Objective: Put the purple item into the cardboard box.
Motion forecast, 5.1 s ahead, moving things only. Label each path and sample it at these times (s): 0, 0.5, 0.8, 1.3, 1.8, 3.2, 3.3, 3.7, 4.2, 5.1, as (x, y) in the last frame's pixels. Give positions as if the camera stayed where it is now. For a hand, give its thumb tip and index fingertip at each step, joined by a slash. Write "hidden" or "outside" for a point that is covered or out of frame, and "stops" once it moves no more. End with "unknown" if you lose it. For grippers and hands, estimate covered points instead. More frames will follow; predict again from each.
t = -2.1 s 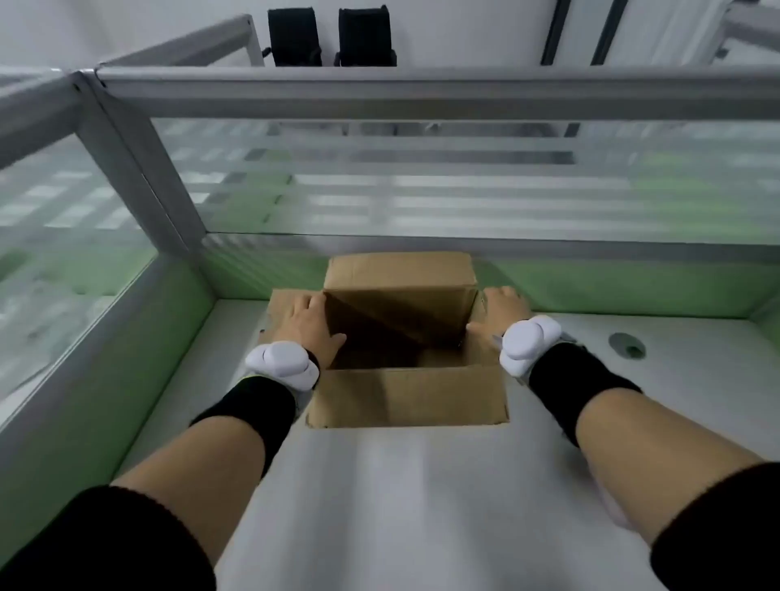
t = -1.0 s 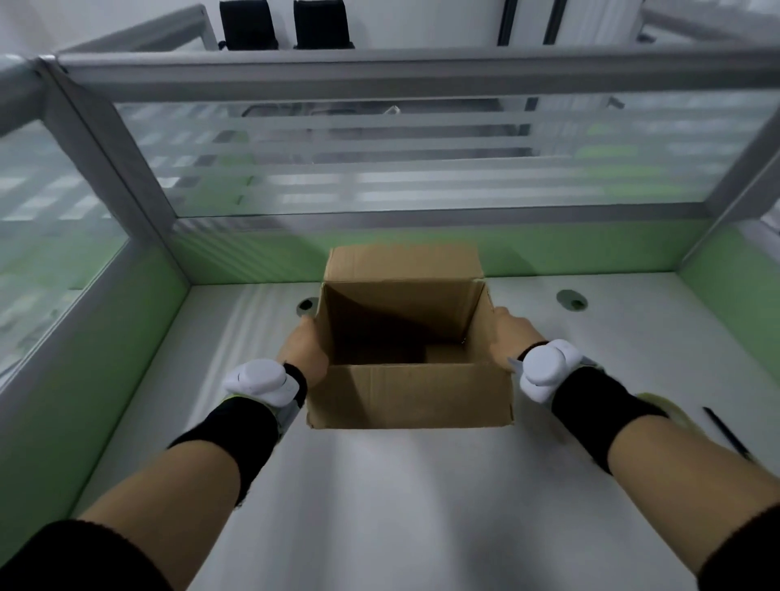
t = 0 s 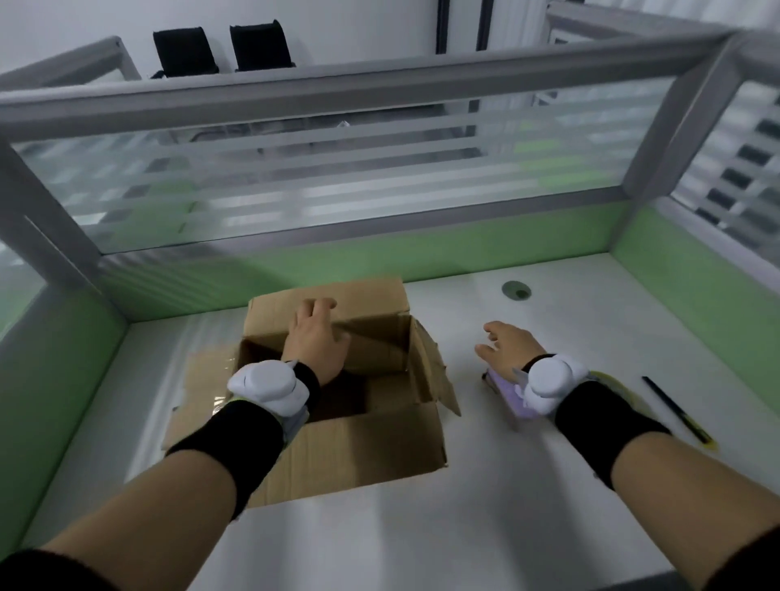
purple case with bunny picture: (512, 394) (512, 394) (521, 383) (526, 377) (518, 292) (335, 390) (336, 394) (341, 396) stops
left hand: (344, 332)/(333, 302) (500, 352)/(494, 321) (490, 377)/(479, 349) (491, 369)/(483, 342) (456, 298)/(448, 271) (241, 379)/(231, 369) (242, 378)/(232, 370) (243, 377)/(232, 372) (232, 372)/(222, 375) (211, 341)/(212, 346)
right hand: (477, 345)/(486, 325) (527, 380)/(538, 357) (508, 399)/(526, 368) (510, 396)/(530, 365) (502, 311)/(529, 272) (345, 418)/(331, 374) (350, 421)/(332, 374) (347, 422)/(331, 374) (282, 393)/(282, 353) (273, 392)/(272, 349)

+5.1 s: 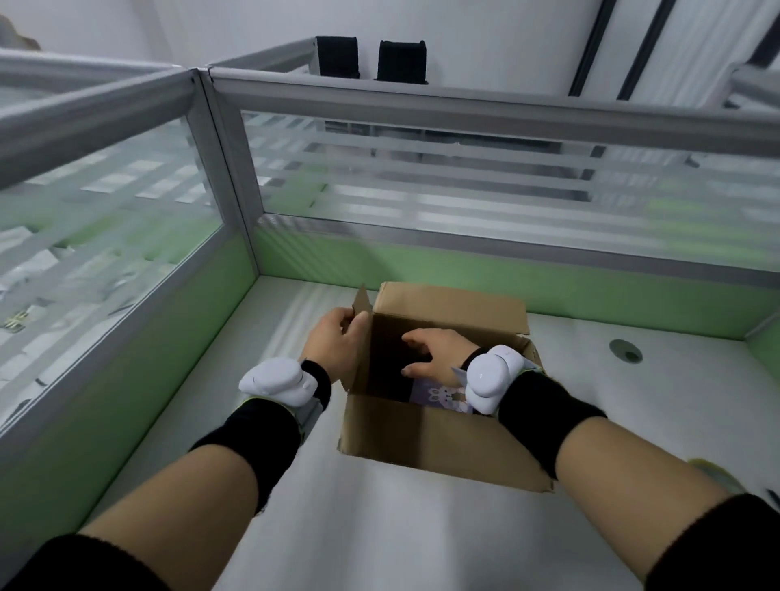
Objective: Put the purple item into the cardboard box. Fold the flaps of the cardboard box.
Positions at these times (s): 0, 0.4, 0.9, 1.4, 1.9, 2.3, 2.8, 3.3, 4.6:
left hand: (362, 309)/(354, 314) (426, 354)/(415, 346) (532, 380)/(524, 366) (547, 402)/(538, 385) (545, 398)/(536, 383) (514, 377)/(512, 364) (458, 362)/(453, 348) (392, 305)/(380, 286) (395, 288)/(394, 279)
right hand: (400, 370)/(401, 332) (450, 376)/(451, 340) (565, 392)/(571, 374) (563, 414)/(559, 442) (597, 386)/(584, 400) (540, 346)/(541, 358) (515, 363)/(510, 373) (524, 320)/(523, 332) (525, 306)/(521, 298)

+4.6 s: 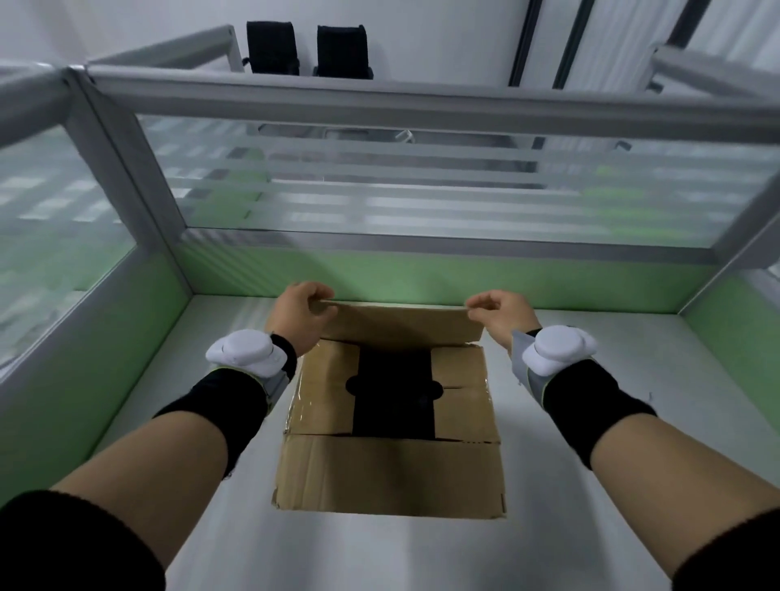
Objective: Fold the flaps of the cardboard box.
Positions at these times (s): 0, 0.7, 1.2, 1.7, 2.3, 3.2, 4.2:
left hand: (331, 307)/(330, 296) (337, 394)/(342, 376) (348, 419)/(350, 394) (402, 518)/(397, 423) (389, 503)/(406, 421) (393, 364)/(400, 341) (388, 377)/(391, 353)
right hand: (469, 313)/(465, 304) (447, 397)/(446, 376) (450, 418)/(442, 382) (433, 502)/(421, 415) (448, 503)/(423, 417) (464, 372)/(452, 351) (455, 380)/(446, 355)

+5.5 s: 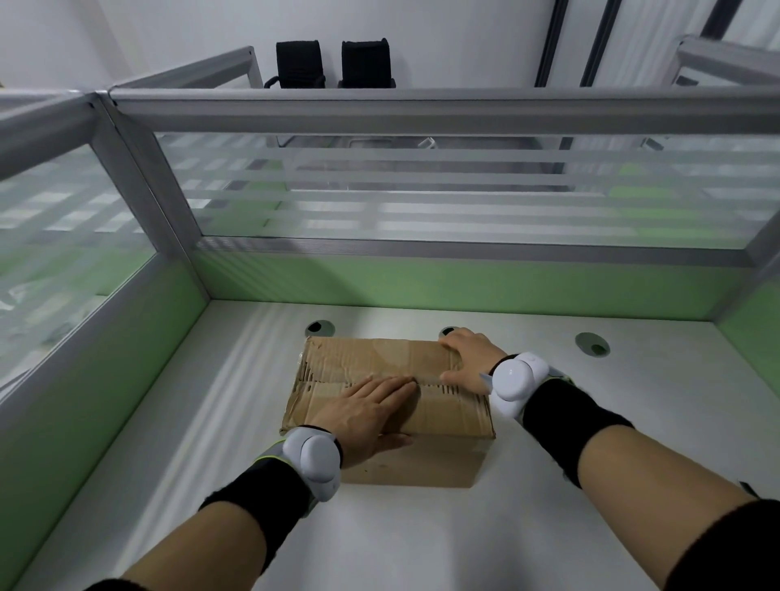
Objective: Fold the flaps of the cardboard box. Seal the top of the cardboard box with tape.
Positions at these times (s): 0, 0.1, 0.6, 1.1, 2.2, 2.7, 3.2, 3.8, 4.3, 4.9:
brown cardboard box: (390, 412) (391, 412) (388, 412) (409, 401) stops
yellow roll of packing tape: hidden hidden hidden hidden (688, 497) (685, 495) (679, 438) (651, 324) (609, 266) (553, 256)
left hand: (415, 435)/(418, 374) (415, 437)/(416, 372) (425, 408)/(423, 360) (519, 380)/(523, 344) (663, 485)/(668, 457) (641, 474)/(647, 449) (635, 416)/(644, 387) (595, 307)/(593, 282) (571, 240)/(556, 250) (512, 219)/(504, 235)
right hand: (438, 373)/(437, 337) (438, 374)/(438, 339) (448, 368)/(446, 341) (548, 377)/(545, 347) (680, 527)/(673, 489) (688, 520)/(667, 507) (685, 443)/(671, 434) (664, 327)/(650, 316) (622, 265)/(611, 257) (583, 264)/(567, 252)

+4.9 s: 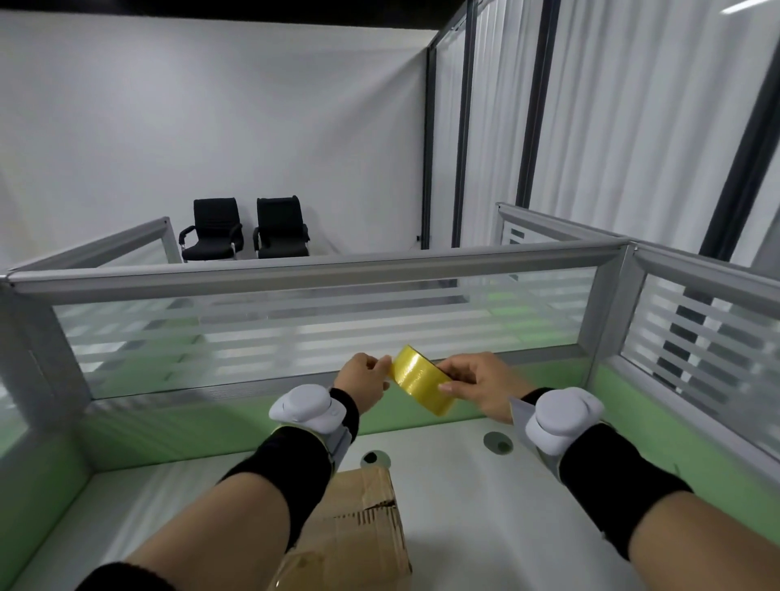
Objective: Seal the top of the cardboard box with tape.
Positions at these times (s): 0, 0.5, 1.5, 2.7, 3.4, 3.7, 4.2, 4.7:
yellow roll of packing tape: (423, 380) (420, 391) (425, 397) (432, 392) (442, 387) (440, 395) (437, 394) (431, 387)
left hand: (388, 354)/(385, 367) (386, 367)/(389, 381) (380, 369)/(385, 379) (391, 404)/(391, 409) (385, 374)/(387, 376) (390, 366)/(393, 397) (403, 380)/(397, 390) (362, 338)/(372, 347)
right hand: (441, 385)/(431, 375) (437, 392)/(427, 385) (419, 355)/(448, 375) (413, 368)/(440, 381) (424, 366)/(456, 379) (422, 375)/(455, 386) (422, 374)/(452, 386) (406, 356)/(443, 370)

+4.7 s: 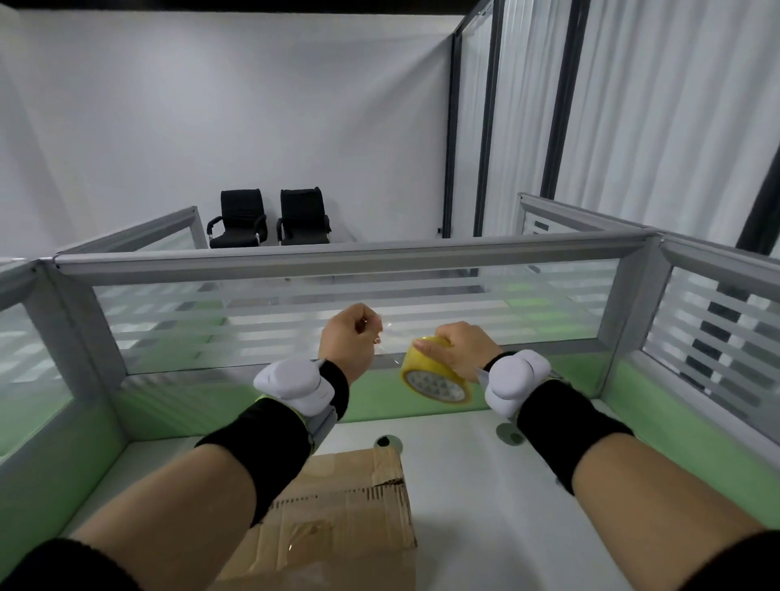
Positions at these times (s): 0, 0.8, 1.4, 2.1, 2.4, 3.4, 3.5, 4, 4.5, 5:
yellow roll of packing tape: (436, 370) (363, 403) (357, 420) (329, 480) (323, 483) stops
left hand: (370, 321)/(378, 330) (230, 338)/(238, 355) (187, 389)/(195, 406) (168, 500)/(177, 513) (173, 507)/(181, 523) (219, 522)/(217, 540) (220, 522)/(216, 540) (224, 525)/(213, 543) (219, 493)/(232, 491) (225, 497)/(237, 497)
right hand: (412, 339)/(448, 353) (327, 354)/(367, 370) (325, 380)/(362, 393) (292, 459)/(312, 448) (287, 464)/(306, 451) (291, 474)/(306, 458) (291, 475)/(304, 459) (286, 477)/(300, 462) (288, 474)/(306, 458) (286, 473)/(306, 457)

